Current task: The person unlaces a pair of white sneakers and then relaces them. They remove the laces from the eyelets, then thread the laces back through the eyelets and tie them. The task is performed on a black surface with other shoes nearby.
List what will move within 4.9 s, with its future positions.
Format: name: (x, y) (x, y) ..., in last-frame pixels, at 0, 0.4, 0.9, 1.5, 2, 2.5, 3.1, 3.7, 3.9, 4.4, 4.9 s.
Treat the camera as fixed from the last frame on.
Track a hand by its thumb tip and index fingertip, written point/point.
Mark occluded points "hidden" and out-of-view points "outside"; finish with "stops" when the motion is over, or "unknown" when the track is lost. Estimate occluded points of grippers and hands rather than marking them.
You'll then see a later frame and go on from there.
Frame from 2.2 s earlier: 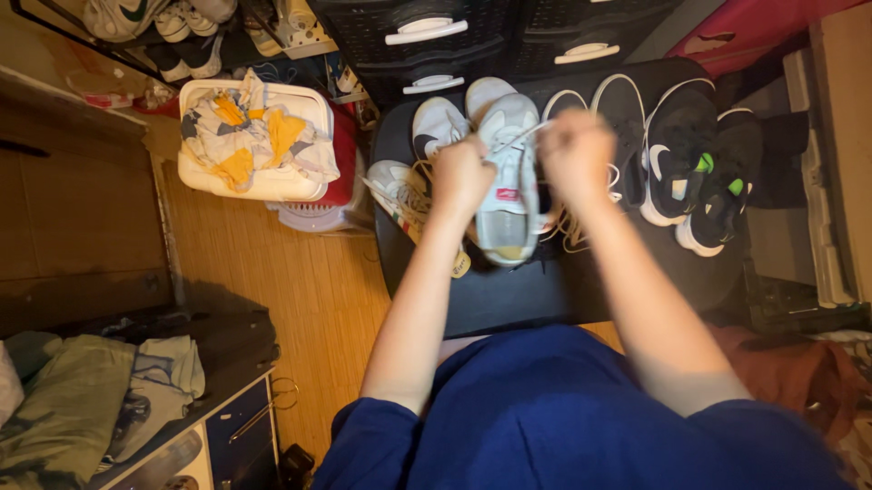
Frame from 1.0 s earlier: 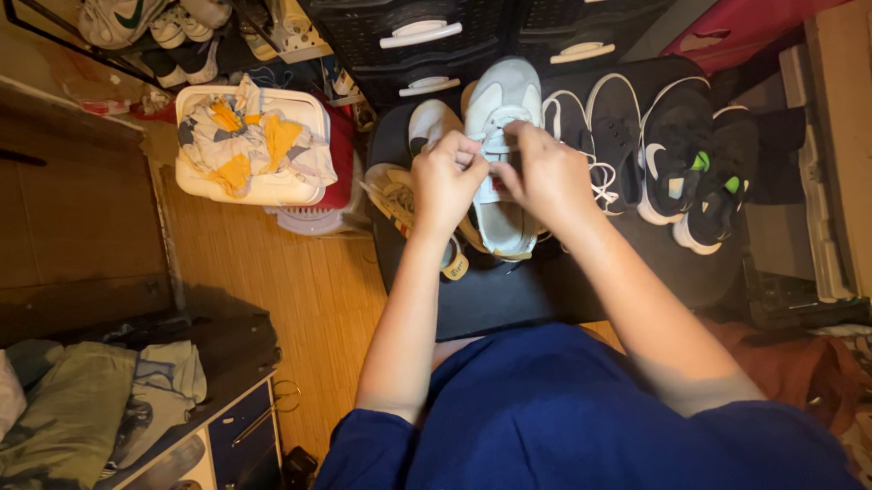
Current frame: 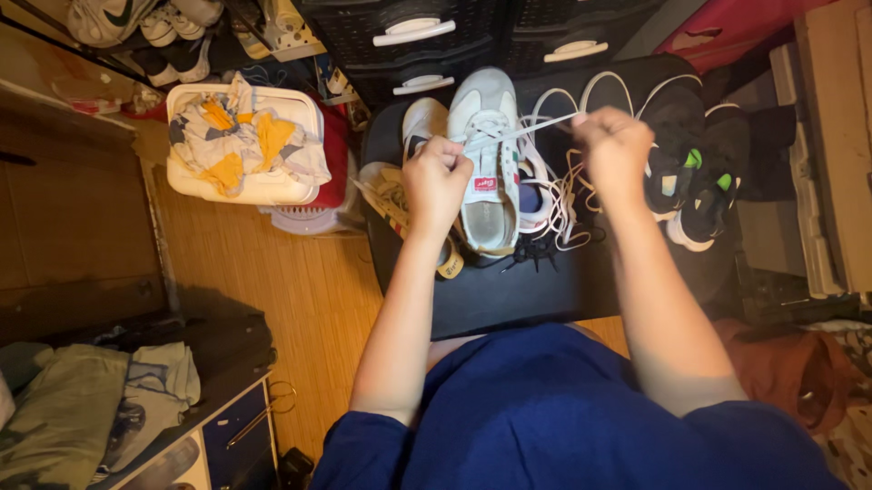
white sneaker with red tongue label: (485, 163) (502, 167) (485, 157) (486, 164) (493, 163) (499, 164) (511, 168) (504, 167) (496, 171) (495, 179) (502, 172)
white shoelace: (507, 132) (509, 134) (493, 130) (499, 132) (487, 130) (510, 132) (495, 136) (494, 135) (478, 143) (499, 146) (491, 140)
left hand: (464, 155)/(459, 148) (481, 159)/(475, 151) (462, 157)/(455, 149) (484, 148)/(470, 137) (466, 143)/(446, 111) (508, 151)/(498, 139) (442, 129)/(421, 125) (460, 140)/(453, 141) (424, 143)/(412, 143) (494, 148)/(489, 143) (465, 156)/(450, 140)
right hand: (577, 117)/(577, 135) (493, 168)/(497, 151) (508, 160)/(542, 112) (515, 161)/(528, 112) (523, 160)/(542, 103) (521, 162)/(531, 119) (542, 159)/(546, 132) (534, 159)/(540, 127) (524, 164)/(527, 133) (513, 175)/(513, 141) (529, 164)/(532, 134)

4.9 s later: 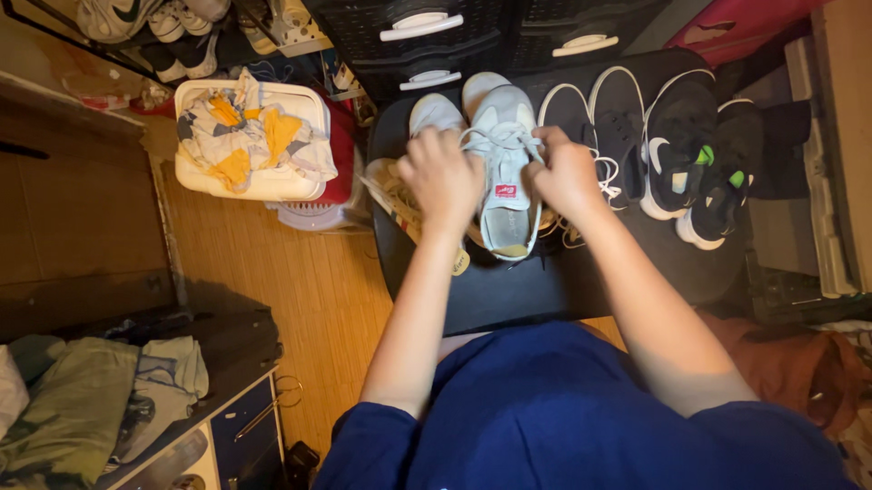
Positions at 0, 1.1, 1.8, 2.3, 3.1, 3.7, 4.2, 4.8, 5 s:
white sneaker with red tongue label: (507, 173) (510, 173) (510, 177) (508, 180) (494, 173) (496, 169) (508, 164) (499, 163) (474, 164)
white shoelace: (496, 140) (503, 140) (509, 142) (511, 138) (510, 134) (504, 140) (497, 134) (486, 135) (517, 129)
left hand: (470, 156)/(455, 140) (481, 147)/(473, 142) (489, 164)/(481, 154) (487, 159)/(484, 151) (471, 156)/(465, 150) (478, 154)/(472, 151) (482, 151)/(477, 150) (476, 152)/(471, 153) (449, 150)/(446, 151)
right hand: (534, 165)/(537, 134) (541, 168)/(546, 130) (533, 173)/(511, 146) (512, 156)/(515, 145) (554, 134)/(551, 132) (532, 135)/(535, 131) (501, 157)/(503, 146) (498, 148)/(503, 144) (572, 105)/(581, 105)

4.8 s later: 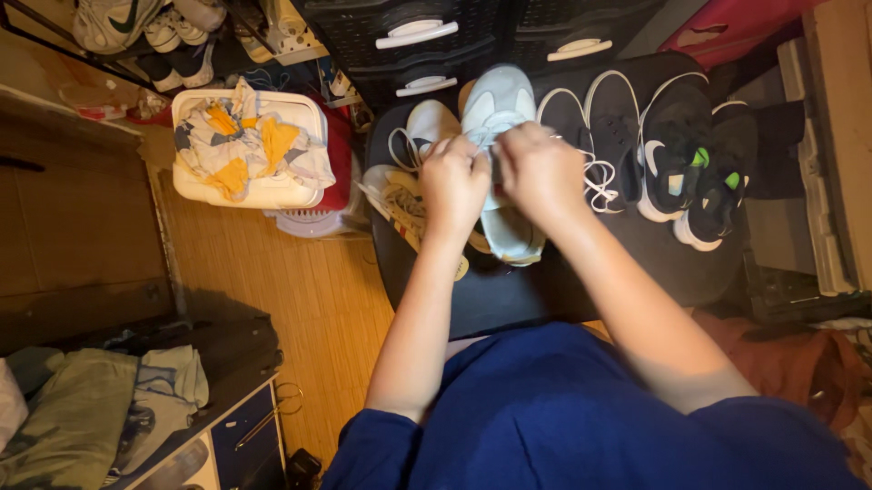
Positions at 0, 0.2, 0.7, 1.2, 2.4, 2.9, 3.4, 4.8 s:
white sneaker with red tongue label: (503, 165) (478, 165) (497, 177) (482, 184) (477, 190) (463, 182) stops
white shoelace: (490, 136) (521, 131) (501, 143) stops
left hand: (480, 154)/(475, 155) (453, 151)/(450, 152) (473, 159)/(467, 160) (458, 165)/(452, 164) (460, 167)/(447, 172) (448, 164)/(433, 171) (434, 162)/(421, 170) (446, 159)/(431, 169)
right hand: (502, 149)/(507, 146) (577, 106)/(586, 106) (509, 141)/(526, 141) (535, 141)/(545, 126) (496, 155)/(506, 148) (498, 157)/(508, 148) (487, 161)/(493, 137) (497, 153)/(507, 153)

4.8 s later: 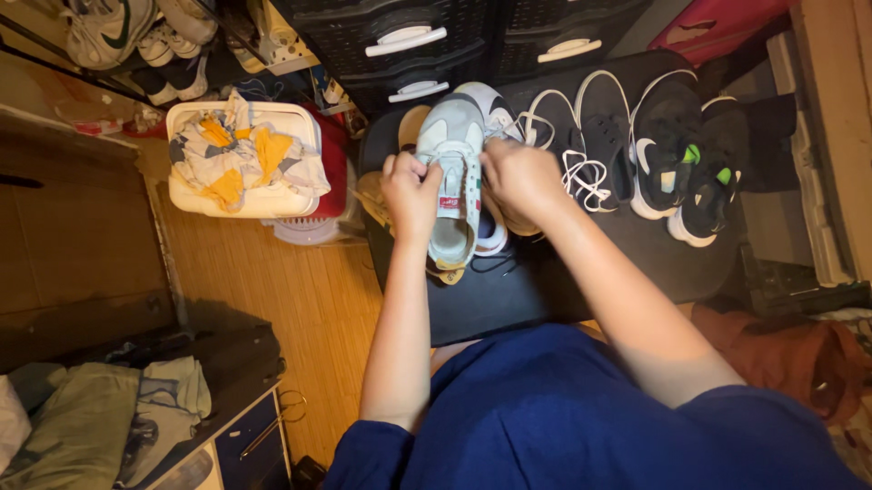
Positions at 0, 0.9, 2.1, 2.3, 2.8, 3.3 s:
white sneaker with red tongue label: (451, 185) (453, 188) (423, 197) (391, 221) (418, 258) (429, 281)
white shoelace: (493, 147) (513, 149) (532, 165) stops
white sneaker with green and red stripes: (373, 199) (373, 199) (373, 199) (373, 199) (373, 199) (377, 233)
left hand: (437, 164)/(422, 174) (441, 167)/(426, 173) (394, 180)/(381, 189) (362, 204)/(354, 212) (400, 243)/(390, 246) (428, 229)/(410, 229)
right hand: (486, 156)/(496, 155) (514, 151)/(529, 153) (450, 180)/(449, 175) (409, 225)/(417, 206) (422, 236)/(422, 224) (439, 223)/(429, 211)

